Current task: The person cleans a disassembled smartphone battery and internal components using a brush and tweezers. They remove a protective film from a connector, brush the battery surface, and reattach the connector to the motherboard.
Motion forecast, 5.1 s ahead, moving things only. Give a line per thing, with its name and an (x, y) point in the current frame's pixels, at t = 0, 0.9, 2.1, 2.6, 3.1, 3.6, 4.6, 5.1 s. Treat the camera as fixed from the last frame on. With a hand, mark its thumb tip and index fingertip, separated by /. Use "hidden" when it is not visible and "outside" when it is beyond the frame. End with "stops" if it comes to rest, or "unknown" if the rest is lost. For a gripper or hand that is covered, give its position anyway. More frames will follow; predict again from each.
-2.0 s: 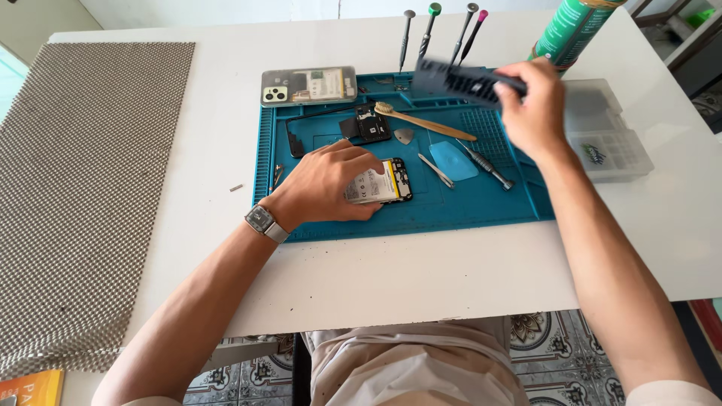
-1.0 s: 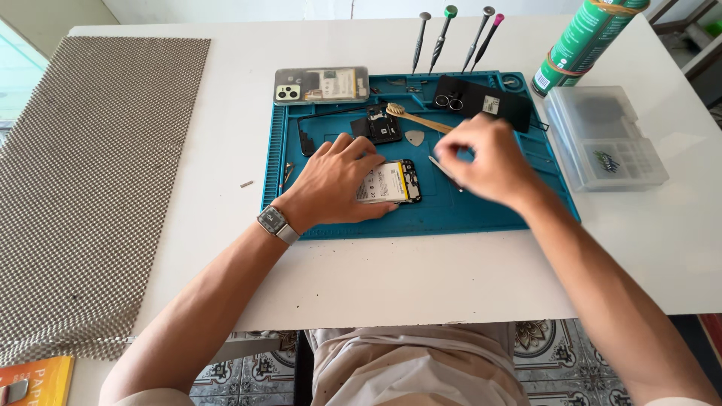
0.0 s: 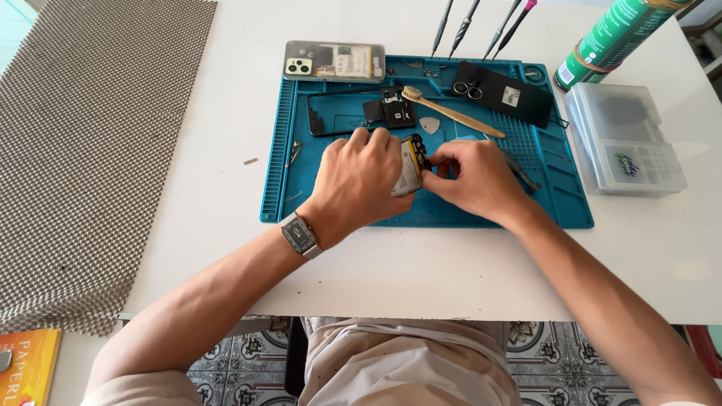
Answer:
opened phone with exposed battery: (405, 167) (422, 162) (428, 158) (412, 168) (407, 173) (410, 182) stops
small black and silver phone component: (422, 161) (430, 167) (430, 164) (433, 175) (432, 180) (425, 160) (414, 155) (418, 147)
metal tweezers: (486, 170) (486, 170) (486, 170) (486, 170) (486, 170) (486, 170) (463, 165) (458, 156)
left hand: (405, 196)/(382, 159) (402, 195)/(390, 151) (406, 198)/(397, 150) (409, 196)/(388, 152) (405, 200)/(388, 149) (421, 173)/(421, 155) (411, 165)/(407, 162) (416, 171)/(421, 163)
right hand: (425, 177)/(431, 167) (421, 173)/(443, 183) (422, 165)/(445, 179) (438, 163)/(441, 159) (438, 167)/(441, 165) (443, 157)/(441, 155) (450, 177)/(461, 173) (456, 172)/(464, 167)

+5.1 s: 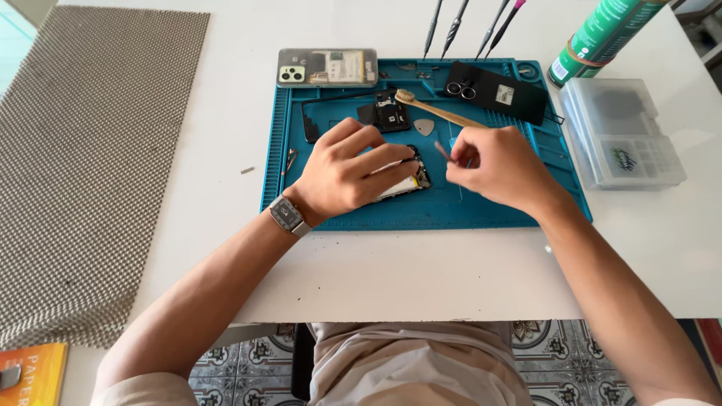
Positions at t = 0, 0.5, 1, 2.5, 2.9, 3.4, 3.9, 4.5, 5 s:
small black and silver phone component: (409, 148) (412, 140) (411, 145) (410, 151) (409, 152) (396, 132) (407, 133) (409, 149) (412, 149)
metal tweezers: (446, 155) (445, 131) (453, 124) (439, 130) (445, 128) (443, 129) (445, 132) (445, 133) (452, 133)
left hand: (408, 171)/(411, 163) (417, 160)/(420, 128) (416, 164)/(417, 132) (413, 170)/(416, 144) (410, 170)/(415, 144) (382, 141)/(386, 133) (397, 155)/(401, 129) (409, 167)/(407, 139) (413, 167)/(412, 139)
right hand: (450, 171)/(458, 166) (446, 141)/(449, 139) (452, 129)/(456, 130) (443, 142)/(445, 138) (444, 140)/(448, 137) (435, 147)/(436, 126) (435, 144)/(441, 133) (437, 141)/(441, 130) (444, 138)/(448, 131)

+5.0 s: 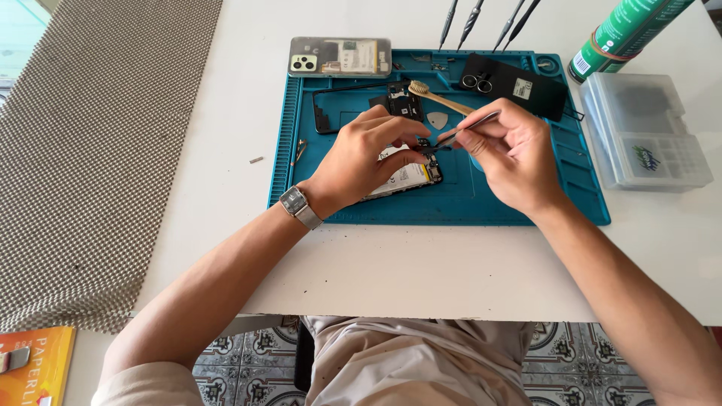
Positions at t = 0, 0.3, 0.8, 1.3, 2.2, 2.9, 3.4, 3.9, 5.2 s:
small black and silver phone component: (425, 144) (424, 134) (415, 129) (420, 129) (422, 113) (387, 101) (387, 91) (405, 98) (415, 125)
metal tweezers: (467, 129) (475, 116) (493, 107) (470, 136) (460, 164) stops
wooden toothbrush: (452, 105) (452, 105) (452, 105) (452, 105) (484, 83) (431, 126) (452, 113) (476, 90) (434, 124)
left hand: (425, 162)/(426, 134) (420, 143)/(415, 136) (402, 129)/(404, 123) (417, 139)/(423, 122) (413, 121)/(415, 106) (384, 98)/(393, 103) (369, 84)/(378, 85) (385, 94)/(392, 96) (410, 120)/(423, 118)
right hand: (459, 133)/(463, 127) (469, 118)/(474, 111) (485, 108)/(487, 103) (462, 126)/(463, 131) (492, 100)/(498, 96) (446, 137)/(452, 147) (467, 125)/(469, 134) (486, 106)/(483, 128) (451, 129)/(456, 148)

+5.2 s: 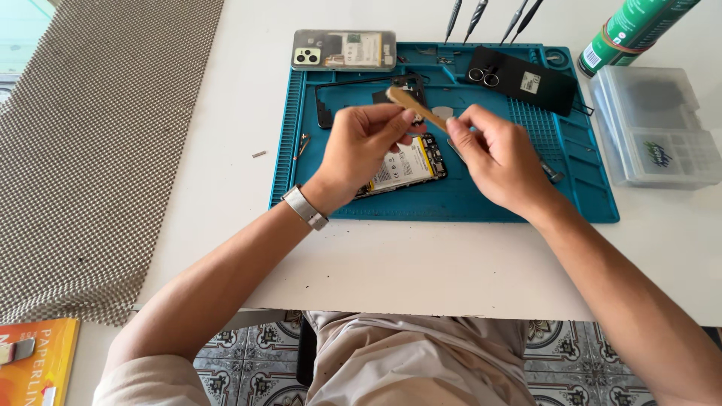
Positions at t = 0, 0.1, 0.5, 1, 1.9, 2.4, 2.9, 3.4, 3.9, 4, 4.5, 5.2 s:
small black and silver phone component: (414, 120) (411, 118) (414, 115) (416, 121) (418, 133) (413, 113) (416, 96) (405, 84) (398, 92) (408, 87) (416, 97) (454, 137)
wooden toothbrush: (433, 118) (430, 119) (440, 108) (477, 88) (445, 120) (439, 131) (464, 84) (439, 116) (445, 108) (437, 117) (519, 70) (523, 107)
left hand: (410, 115)/(422, 113) (403, 110)/(415, 106) (411, 123)/(420, 115) (413, 141)/(416, 127) (417, 148)/(410, 128) (402, 134)/(401, 110) (405, 110)/(416, 108) (395, 107)/(405, 101) (389, 108)/(398, 103) (392, 110)/(402, 104) (400, 112)/(414, 106) (437, 168)/(442, 148)
right hand: (451, 123)/(456, 143) (447, 128)/(455, 144) (456, 120)/(462, 133) (470, 112)/(473, 132) (455, 136)/(458, 148) (450, 136)/(468, 164) (476, 103)/(498, 137) (458, 115)/(474, 143) (451, 114)/(474, 147) (446, 121)/(473, 150) (517, 79)/(512, 120) (475, 123)/(474, 140)

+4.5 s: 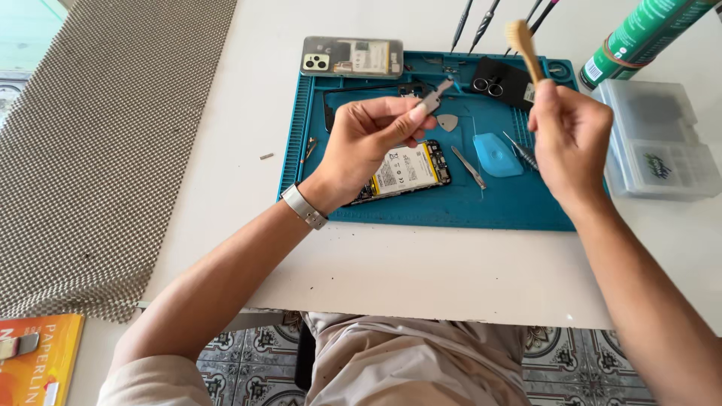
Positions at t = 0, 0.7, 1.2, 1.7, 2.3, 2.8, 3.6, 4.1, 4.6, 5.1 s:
opened phone with exposed battery: (399, 171) (399, 171) (399, 171) (399, 171) (414, 161) (424, 148) (415, 104) (356, 109) (365, 122) (362, 120)
small black and silver phone component: (433, 99) (469, 140) (458, 144) (485, 113) (485, 138) hidden hidden (488, 138) stops
wooden toothbrush: (537, 76) (540, 113) (512, 131) (525, 86) (495, 108) (473, 126) (517, 84) (440, 152) (435, 167) (471, 133)
left hand: (417, 113)/(430, 108) (451, 170)/(457, 150) (459, 169)/(456, 163) (423, 133)/(423, 122) (420, 194)/(427, 115) (438, 181)/(442, 111) (369, 96)/(381, 38) (275, 73)/(391, 50) (299, 84)/(391, 91) (298, 78)/(392, 89)
right hand: (535, 84)/(528, 125) (491, 127)/(489, 144) (476, 139)/(474, 148) (500, 102)/(506, 130) (487, 128)/(504, 131) (460, 158)/(472, 173) (483, 122)/(487, 147) (457, 150)/(472, 185) (440, 171)/(484, 193) (474, 144)/(510, 164)

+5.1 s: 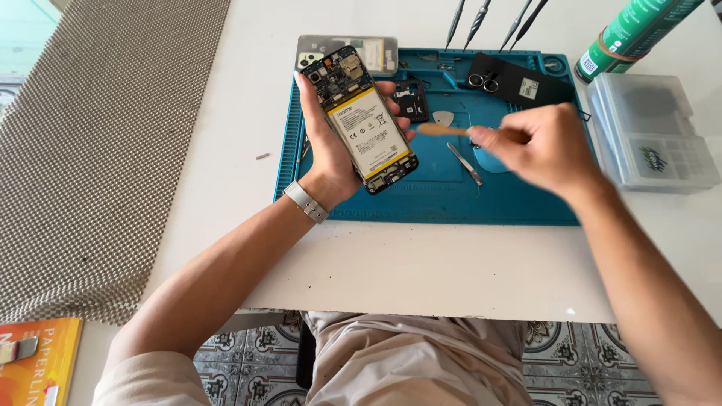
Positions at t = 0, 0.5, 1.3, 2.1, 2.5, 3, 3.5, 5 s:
opened phone with exposed battery: (359, 121) (356, 118) (350, 111) (402, 120) (356, 105) (339, 99) (347, 106) (450, 134)
wooden toothbrush: (467, 133) (450, 151) (439, 153) (469, 126) (420, 153) (458, 106) (424, 151) (549, 63)
left hand: (294, 79)/(388, 90) (289, 77)/(382, 85) (282, 79)/(374, 86) (397, 107)/(409, 92) (318, 72)/(357, 80) (319, 77)/(348, 65) (331, 80)/(358, 69) (366, 88)/(437, 105)
right hand: (471, 144)/(506, 163) (453, 157)/(488, 172) (444, 161)/(473, 175) (446, 163)/(463, 126) (431, 169)/(441, 191) (459, 131)/(465, 162) (439, 160)/(453, 186) (515, 91)/(521, 123)

